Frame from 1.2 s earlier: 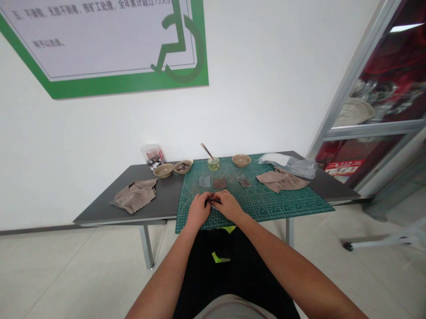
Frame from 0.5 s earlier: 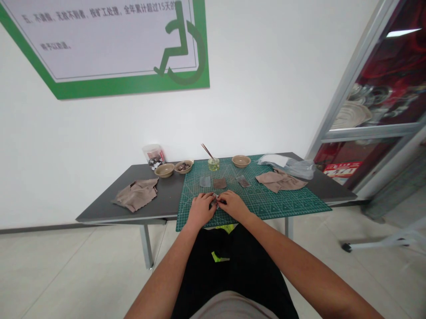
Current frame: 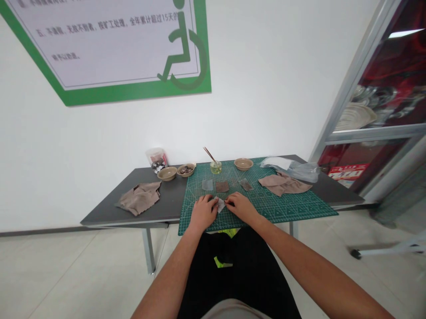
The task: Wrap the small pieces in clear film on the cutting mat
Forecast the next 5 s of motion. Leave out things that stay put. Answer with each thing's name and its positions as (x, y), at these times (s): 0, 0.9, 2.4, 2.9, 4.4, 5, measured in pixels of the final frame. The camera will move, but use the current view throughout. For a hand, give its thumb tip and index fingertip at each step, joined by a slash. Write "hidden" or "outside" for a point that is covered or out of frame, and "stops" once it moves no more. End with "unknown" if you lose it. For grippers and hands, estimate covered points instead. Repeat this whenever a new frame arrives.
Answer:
left hand: (217, 205)/(219, 200) (218, 208)/(219, 199) (218, 209)/(219, 200) (214, 209)/(218, 194) (221, 213)/(219, 197) (219, 207)/(219, 194)
right hand: (225, 204)/(224, 205) (223, 209)/(222, 210) (217, 205)/(217, 206) (217, 207)/(217, 207) (216, 229)/(214, 201) (216, 230)/(213, 197)

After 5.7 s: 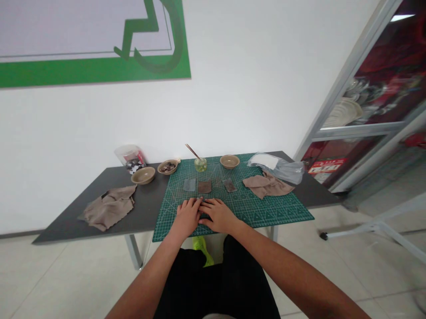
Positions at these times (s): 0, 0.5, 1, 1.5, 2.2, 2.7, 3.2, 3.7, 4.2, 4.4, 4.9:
pale translucent square packet: (201, 204) (197, 204) (181, 200) (179, 187) (182, 183) (181, 182) (179, 182) (178, 181) (180, 183) (179, 183) (171, 184)
blue-grey square sheet: (190, 185) (190, 185) (190, 185) (190, 185) (190, 185) (190, 185) (190, 185) (190, 176) (189, 176) (188, 177) (185, 180)
brown square sheet: (204, 187) (204, 187) (204, 187) (204, 187) (205, 181) (206, 179) (203, 177) hidden hidden hidden hidden
small dark rectangular packet: (230, 185) (230, 185) (230, 185) (230, 185) (232, 185) (228, 183) (225, 180) (222, 178) stops
left hand: (199, 211)/(203, 198) (192, 204)/(197, 197) (177, 206)/(181, 201) (177, 198)/(182, 193) (191, 192)/(195, 185) (191, 188)/(195, 182) (190, 186)/(192, 180) (185, 187)/(188, 182) (175, 189)/(178, 183) (178, 190)/(184, 183) (169, 190)/(175, 183)
right hand: (201, 221)/(196, 208) (196, 208)/(197, 197) (183, 200)/(181, 195) (183, 187)/(184, 182) (203, 189)/(206, 175) (212, 182)/(217, 173) (206, 182)/(207, 174) (191, 183)/(190, 177) (187, 183)/(188, 180) stops

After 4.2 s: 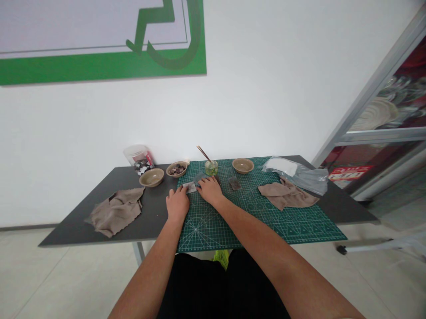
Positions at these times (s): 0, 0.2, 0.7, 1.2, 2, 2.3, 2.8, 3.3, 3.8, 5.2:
pale translucent square packet: (190, 188) (189, 187) (181, 188) stops
left hand: (185, 194)/(187, 187) (188, 195)/(194, 187) (179, 195)/(184, 187) (181, 194)/(186, 187) (183, 194)/(187, 187) (194, 193)/(198, 182) (195, 194)/(203, 187) (195, 194)/(203, 187) (198, 194)/(200, 185) (207, 189)/(205, 186)
right hand: (197, 188)/(198, 184) (198, 187)/(199, 184) (198, 189)/(198, 187) (243, 186)/(244, 179) (235, 183)/(233, 177) (225, 188)/(227, 177) (219, 188)/(217, 178) (215, 186)/(215, 182) (227, 183)/(225, 181) (208, 154)/(209, 154)

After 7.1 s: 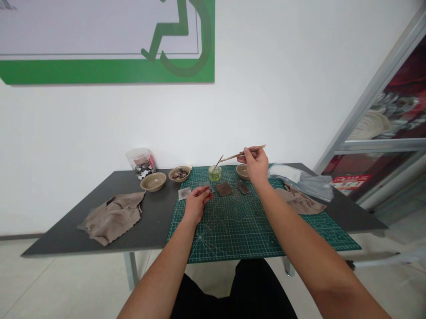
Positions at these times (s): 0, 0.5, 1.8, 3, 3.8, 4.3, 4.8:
light wooden brush: (242, 153) (233, 175) (230, 183) (229, 183) (237, 158) (230, 160) (224, 160)
right hand: (244, 148)/(247, 150) (243, 168)/(239, 172) (239, 174)/(236, 178) (238, 176)/(237, 179) (235, 156)/(233, 158) (224, 158)/(223, 160) (218, 160)/(218, 161)

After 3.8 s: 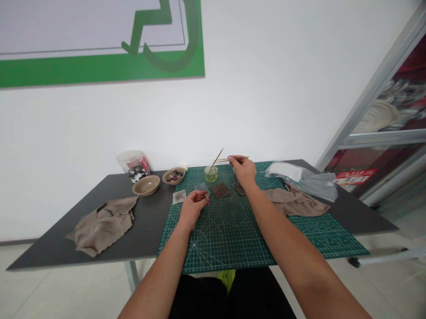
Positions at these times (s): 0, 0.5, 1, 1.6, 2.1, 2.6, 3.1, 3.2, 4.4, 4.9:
light wooden brush: (232, 159) (225, 161) (220, 161) (218, 152) (214, 157) (214, 157) (215, 151) (215, 152) (215, 149) (213, 153)
right hand: (230, 156)/(229, 158) (219, 158)/(218, 160) (213, 160)/(213, 161) (213, 148)/(216, 152) (210, 154)/(214, 157) (209, 154)/(214, 157) (211, 148)/(215, 153) (210, 150)/(214, 154) (210, 145)/(213, 150) (207, 150)/(212, 154)

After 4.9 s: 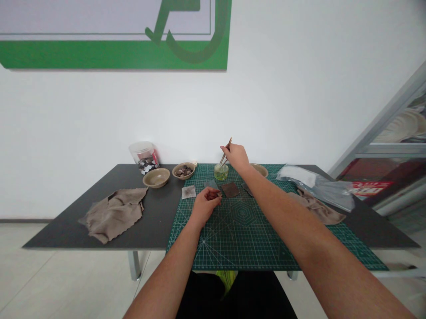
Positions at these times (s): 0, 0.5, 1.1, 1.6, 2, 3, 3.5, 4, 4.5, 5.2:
light wooden brush: (226, 151) (226, 153) (229, 148) (225, 154) (225, 155) (231, 153) (225, 159) stops
left hand: (223, 197)/(220, 193) (223, 198)/(220, 193) (223, 198)/(221, 194) (223, 199)/(220, 194) (223, 199)/(221, 194) (223, 200)/(221, 195) (224, 200)/(222, 195) (223, 201)/(221, 195) (227, 207)/(225, 200) (225, 202)/(225, 197)
right hand: (222, 147)/(225, 151) (220, 147)/(222, 152) (225, 144)/(225, 149) (220, 152)/(222, 157) (220, 156)/(221, 158) (226, 153)/(228, 155) (221, 163)/(222, 163) (229, 169)/(232, 166) (225, 206)/(227, 201) (247, 174)/(248, 173)

